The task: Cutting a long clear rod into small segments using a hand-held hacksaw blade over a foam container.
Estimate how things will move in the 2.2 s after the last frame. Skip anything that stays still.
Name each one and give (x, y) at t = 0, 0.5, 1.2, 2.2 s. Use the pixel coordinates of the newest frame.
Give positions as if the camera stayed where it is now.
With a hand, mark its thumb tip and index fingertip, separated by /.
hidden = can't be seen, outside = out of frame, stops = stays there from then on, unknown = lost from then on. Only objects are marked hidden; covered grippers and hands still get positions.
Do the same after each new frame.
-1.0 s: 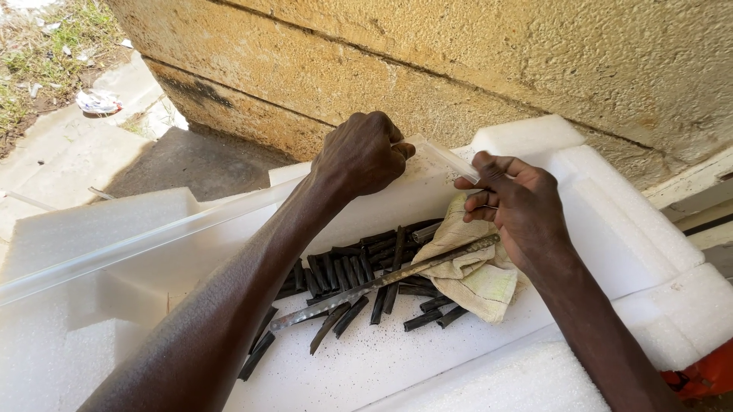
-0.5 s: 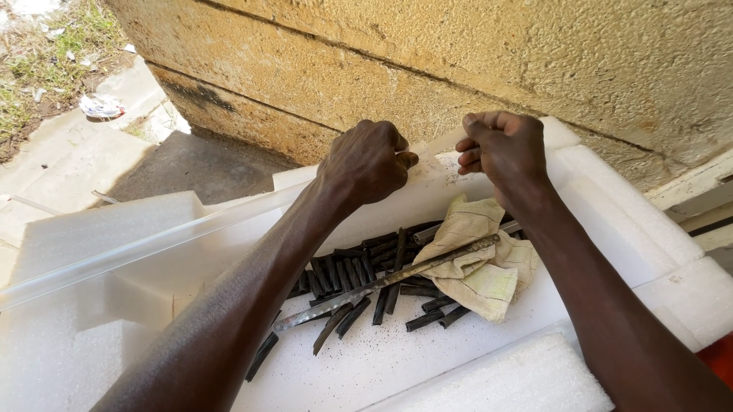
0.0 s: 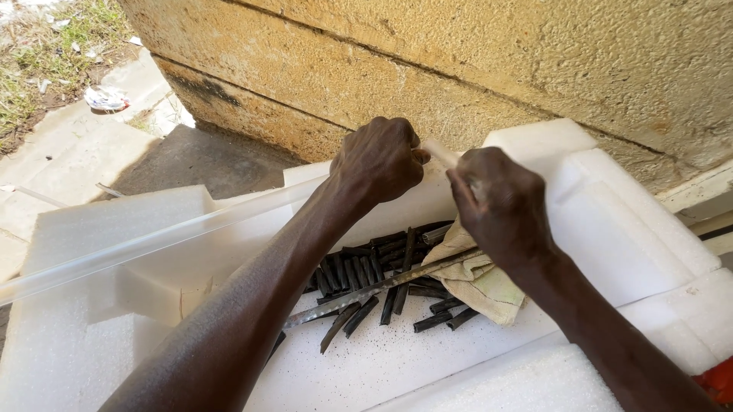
short clear rod segment: (444, 157) (470, 171) (448, 167) (455, 166)
left hand: (414, 160)/(405, 175) (432, 182)/(444, 148) (430, 181)/(436, 167) (431, 176)/(436, 174)
right hand: (453, 169)/(462, 165) (468, 171)/(474, 167) (467, 178)/(471, 169) (479, 170)/(479, 171)

